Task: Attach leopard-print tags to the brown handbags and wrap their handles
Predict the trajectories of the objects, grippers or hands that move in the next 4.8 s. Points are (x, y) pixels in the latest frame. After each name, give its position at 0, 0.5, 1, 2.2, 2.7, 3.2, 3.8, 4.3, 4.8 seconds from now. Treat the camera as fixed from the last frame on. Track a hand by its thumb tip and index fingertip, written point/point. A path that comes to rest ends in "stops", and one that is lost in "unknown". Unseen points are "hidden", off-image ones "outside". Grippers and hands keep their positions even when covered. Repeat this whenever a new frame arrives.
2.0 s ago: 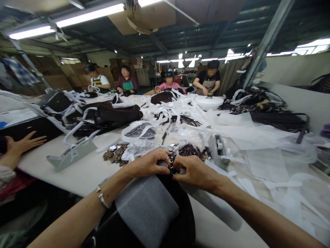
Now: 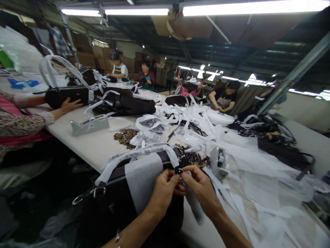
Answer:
dark brown handbag with white wrapping: (137, 187) (136, 191) (135, 188) (134, 186) (135, 185) (134, 189) (134, 181) (141, 177) (140, 177)
white-wrapped tag with metal ring: (193, 200) (206, 203) (204, 199) (207, 201) (202, 210) (196, 197) (192, 203) (198, 202) (189, 195)
left hand: (182, 172)/(178, 175) (184, 179)/(180, 181) (182, 176)/(183, 183) (180, 173)/(179, 178) (183, 174)/(180, 176) (178, 179)/(180, 182) (177, 167)/(176, 172) (176, 170)/(184, 162) (178, 165)/(181, 160)
right hand: (184, 172)/(182, 172) (183, 175)/(185, 178) (182, 177)/(179, 173) (181, 176)/(181, 174) (185, 171)/(182, 174) (181, 174)/(184, 175) (177, 171)/(177, 173) (190, 165)/(186, 168) (187, 156)/(184, 162)

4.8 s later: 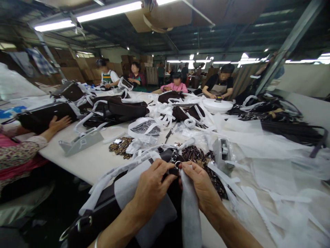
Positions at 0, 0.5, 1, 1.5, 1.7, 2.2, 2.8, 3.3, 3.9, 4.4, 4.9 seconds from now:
dark brown handbag with white wrapping: (129, 200) (129, 198) (129, 196) (131, 197) (132, 197) (132, 195) (135, 194) (138, 194) (139, 190) stops
white-wrapped tag with metal ring: (190, 210) (198, 209) (212, 207) (214, 196) (213, 195) (213, 203) (187, 178) (207, 179) (205, 176) (196, 176) (195, 179)
left hand: (173, 174)/(177, 168) (172, 178)/(177, 173) (172, 181)/(176, 178) (171, 182)/(173, 177) (172, 184)/(175, 178) (172, 187)/(172, 185) (169, 174)/(173, 169) (169, 169)/(171, 165) (166, 162)/(169, 158) (167, 168)/(166, 165) (165, 166)/(167, 165)
right hand: (181, 163)/(181, 168) (180, 165)/(182, 173) (179, 169)/(180, 172) (179, 174)/(179, 175) (180, 174)/(179, 177) (181, 186)/(183, 189) (178, 180)/(174, 162) (176, 168)/(172, 158) (173, 164)/(168, 156) (174, 163)/(169, 155) (171, 158)/(169, 158)

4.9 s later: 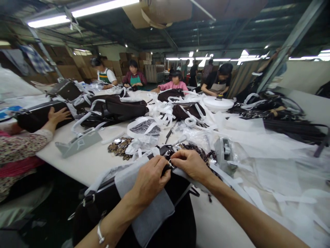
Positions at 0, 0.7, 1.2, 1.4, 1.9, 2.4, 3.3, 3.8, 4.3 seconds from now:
white-wrapped tag with metal ring: (199, 183) (209, 199) (208, 211) (208, 204) (208, 190) (204, 201) (194, 226) outside (199, 233)
left hand: (166, 169)/(169, 168) (168, 169)/(170, 167) (174, 169)/(177, 171) (163, 168)/(168, 168) (169, 166)/(170, 172) (159, 158)/(157, 166) (159, 191)/(165, 174) (127, 185)/(129, 186) (57, 215)/(74, 217)
right hand: (173, 161)/(170, 161) (175, 161)/(179, 165) (184, 163)/(186, 165) (164, 164)/(164, 166) (167, 168)/(167, 169) (262, 155)/(263, 154) (171, 182)/(170, 181) (168, 195)/(174, 199) (173, 196)/(178, 203)

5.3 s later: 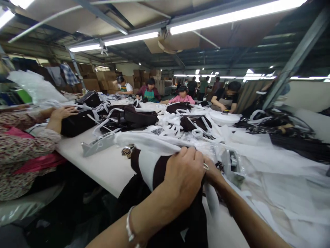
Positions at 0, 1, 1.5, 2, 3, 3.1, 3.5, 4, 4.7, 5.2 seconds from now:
dark brown handbag with white wrapping: (162, 169) (174, 167) (175, 170) (174, 171) (180, 164) (180, 164) (180, 167) (181, 169) stops
white-wrapped tag with metal ring: hidden (221, 208) (220, 211) (210, 211) (230, 208) (228, 209) (223, 204) (224, 207) (226, 208) (229, 215)
left hand: (199, 167)/(197, 166) (204, 177)/(201, 184) (204, 161)/(202, 166) (206, 167)/(201, 165) (207, 155)/(203, 158) (208, 155)/(203, 159) (210, 161)/(207, 167) (210, 165)/(208, 170) (210, 166)/(207, 170) (211, 172)/(209, 177)

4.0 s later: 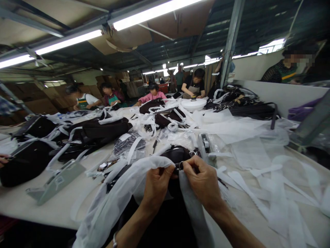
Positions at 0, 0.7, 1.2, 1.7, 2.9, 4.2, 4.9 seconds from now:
white-wrapped tag with metal ring: (192, 207) (194, 207) (199, 211) (197, 205) (213, 216) (190, 195) (206, 220)
left hand: (173, 164)/(174, 169) (174, 165)/(175, 169) (177, 170)/(178, 175) (187, 171)/(185, 174) (186, 172)/(185, 174) (179, 178)/(181, 178) (182, 175)/(182, 175)
right hand: (185, 162)/(187, 170) (188, 165)/(188, 170) (189, 168)/(190, 175) (188, 170)/(187, 175) (192, 179)/(191, 187) (190, 173)/(194, 185) (191, 180)/(193, 190)

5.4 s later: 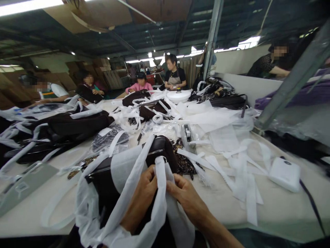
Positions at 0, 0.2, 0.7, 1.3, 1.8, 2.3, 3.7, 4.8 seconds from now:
dark brown handbag with white wrapping: (128, 174) (128, 172) (134, 160) (132, 160) (131, 163) (133, 161) (128, 152) (128, 152)
white-wrapped tag with metal ring: (176, 200) (173, 202) (121, 187) (148, 164) (145, 167) (148, 162) (147, 172) hidden
left hand: (166, 172)/(166, 174) (165, 169)/(165, 170) (138, 155)/(146, 161) (155, 152)/(153, 152) (152, 165)/(147, 161) (150, 174)/(144, 160) (192, 160)/(191, 140) (163, 149)/(168, 157)
right hand: (165, 184)/(162, 185) (163, 194)/(161, 197) (200, 169)/(199, 171) (206, 168)/(205, 173) (215, 170)/(214, 172) (237, 167)/(240, 173) (200, 141)/(200, 142) (181, 160)/(181, 161)

